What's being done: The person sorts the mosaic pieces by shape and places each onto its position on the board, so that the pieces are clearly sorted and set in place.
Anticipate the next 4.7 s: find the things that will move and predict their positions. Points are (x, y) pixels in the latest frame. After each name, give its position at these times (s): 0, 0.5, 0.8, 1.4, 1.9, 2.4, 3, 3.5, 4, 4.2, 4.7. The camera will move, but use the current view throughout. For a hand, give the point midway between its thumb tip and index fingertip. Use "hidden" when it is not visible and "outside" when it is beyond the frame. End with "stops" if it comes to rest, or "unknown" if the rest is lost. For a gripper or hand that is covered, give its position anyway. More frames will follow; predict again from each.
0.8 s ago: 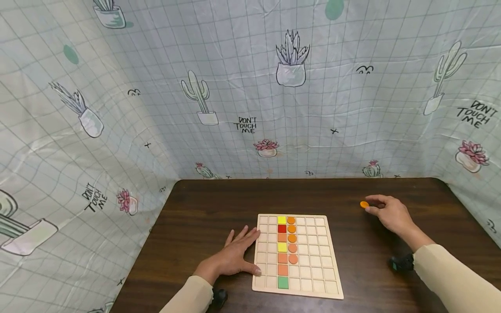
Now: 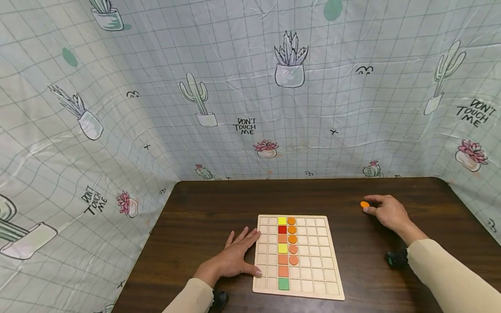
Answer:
orange round mosaic piece: (365, 204) (364, 205) (366, 204) (370, 202) (367, 205) (360, 210) (349, 216) (331, 227) (317, 240) (314, 246) (304, 260)
right hand: (363, 202) (363, 203) (364, 204) (368, 200) (365, 203) (359, 207) (348, 214) (332, 224) (318, 238) (314, 244) (304, 258)

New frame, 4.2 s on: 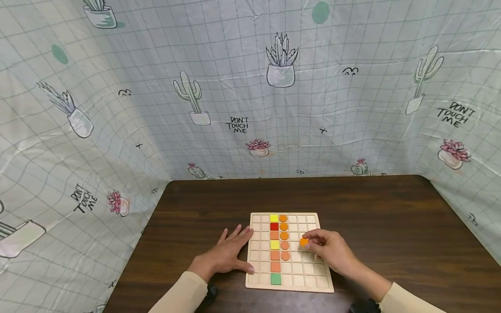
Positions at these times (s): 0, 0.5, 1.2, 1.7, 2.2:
orange round mosaic piece: (305, 242) (295, 255) (289, 265) stops
right hand: (305, 240) (295, 254) (288, 263) stops

